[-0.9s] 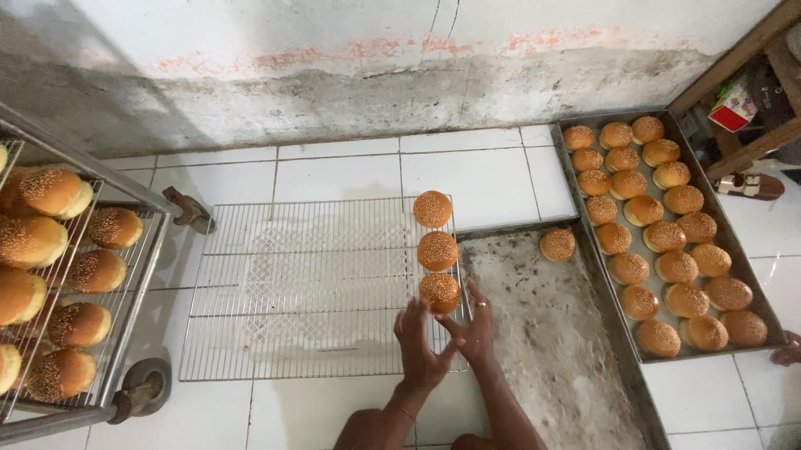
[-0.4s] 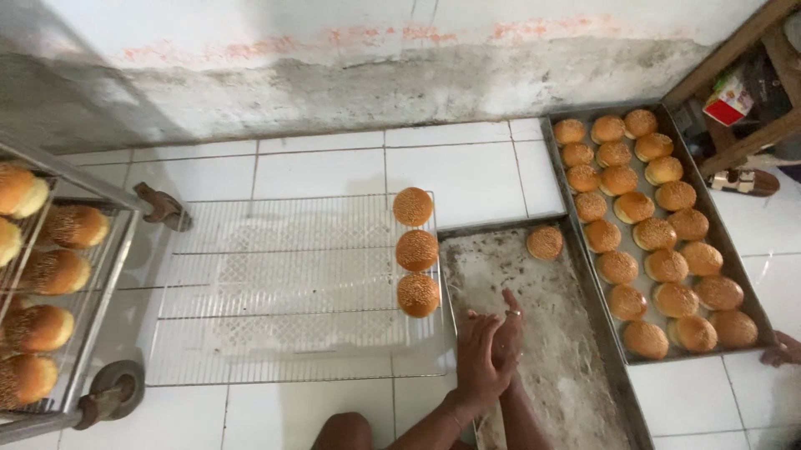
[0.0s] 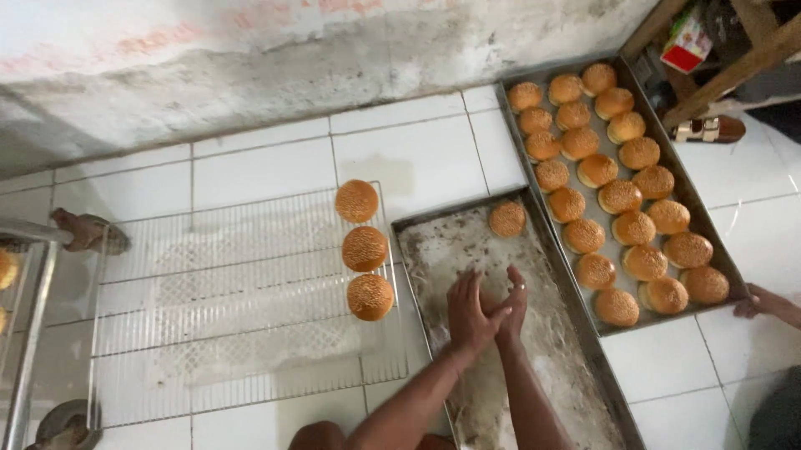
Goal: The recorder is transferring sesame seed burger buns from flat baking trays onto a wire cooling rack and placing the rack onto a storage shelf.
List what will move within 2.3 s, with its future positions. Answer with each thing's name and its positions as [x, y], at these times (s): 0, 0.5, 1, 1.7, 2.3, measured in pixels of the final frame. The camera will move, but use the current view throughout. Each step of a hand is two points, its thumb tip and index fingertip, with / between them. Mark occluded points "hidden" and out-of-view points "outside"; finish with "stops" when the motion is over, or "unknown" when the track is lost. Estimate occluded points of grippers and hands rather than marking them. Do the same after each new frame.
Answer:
sesame seed burger bun: [507, 220] [507, 220] [507, 236] [512, 251] [506, 342]
left hand: [506, 307]/[479, 271] [512, 285]/[481, 240] [515, 281]/[485, 231] [520, 294]/[488, 249] [524, 385]/[481, 322]
right hand: [489, 287]/[512, 269] [498, 268]/[520, 249] [492, 261]/[526, 238] [497, 270]/[520, 251] [491, 349]/[525, 329]

